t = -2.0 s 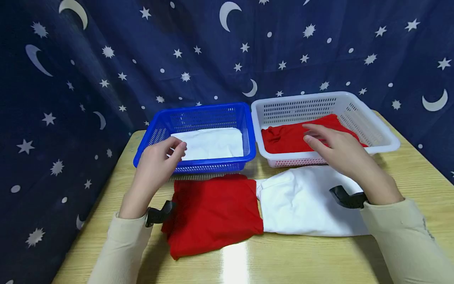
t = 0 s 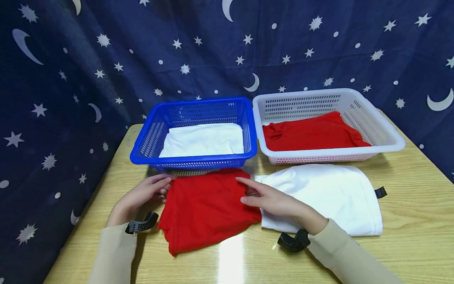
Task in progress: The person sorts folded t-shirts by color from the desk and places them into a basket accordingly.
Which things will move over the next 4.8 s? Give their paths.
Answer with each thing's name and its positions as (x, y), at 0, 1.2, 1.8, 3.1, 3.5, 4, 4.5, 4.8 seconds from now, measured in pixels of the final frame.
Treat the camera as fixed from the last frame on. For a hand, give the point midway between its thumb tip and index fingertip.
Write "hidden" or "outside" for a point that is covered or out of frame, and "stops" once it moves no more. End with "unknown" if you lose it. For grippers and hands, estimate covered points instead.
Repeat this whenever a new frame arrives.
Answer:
folded red t-shirt: (209, 210) (219, 210) (238, 217) (269, 142) (274, 120) (287, 110) (296, 117) (302, 121)
left hand: (173, 181) (192, 191) (207, 199) (221, 115) (220, 98) (233, 97) (253, 107) (266, 113)
right hand: (240, 189) (240, 187) (257, 182) (318, 124) (327, 102) (339, 91) (343, 99) (344, 106)

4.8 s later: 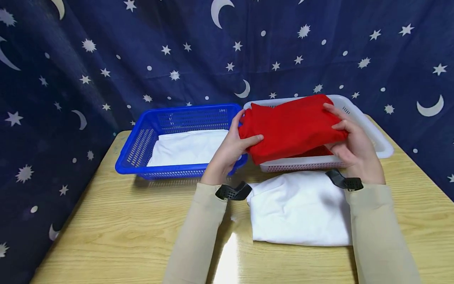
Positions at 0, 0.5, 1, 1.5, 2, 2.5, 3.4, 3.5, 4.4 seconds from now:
folded red t-shirt: (291, 129) (295, 126) (299, 127) (300, 130) (298, 135) (297, 138) stops
left hand: (255, 121) (267, 129) (273, 133) (278, 140) (275, 142) (276, 146) (286, 150) (284, 156) (247, 199)
right hand: (332, 113) (331, 115) (335, 111) (332, 113) (328, 115) (332, 122) (339, 120) (342, 126) (355, 176)

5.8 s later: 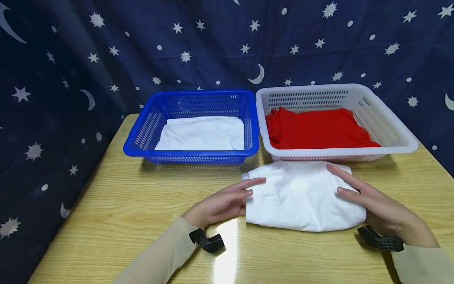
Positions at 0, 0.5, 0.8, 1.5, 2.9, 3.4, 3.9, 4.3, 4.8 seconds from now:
folded white t-shirt: (304, 196) (299, 197) (300, 198) (297, 199) (314, 165) (270, 134) (245, 110) (222, 110) (201, 112)
left hand: (261, 188) (260, 186) (261, 190) (259, 192) (256, 156) (218, 109) (197, 101) (179, 100) (167, 106)
right hand: (337, 180) (329, 183) (329, 180) (323, 188) (369, 142) (331, 123) (306, 100) (275, 104) (249, 106)

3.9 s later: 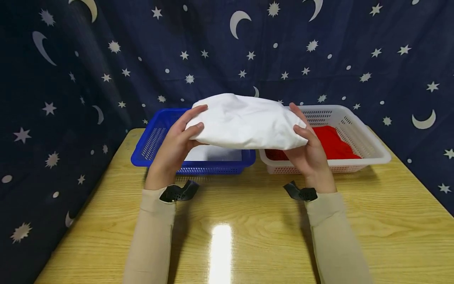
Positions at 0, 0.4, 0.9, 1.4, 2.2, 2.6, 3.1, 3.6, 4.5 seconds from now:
folded white t-shirt: (247, 122) (227, 123) (208, 124) (203, 133) (201, 138) (201, 140) stops
left hand: (206, 115) (189, 114) (176, 119) (170, 128) (173, 136) (175, 136) (173, 134) (178, 136) (176, 147)
right hand: (295, 115) (270, 119) (248, 121) (236, 130) (226, 139) stops

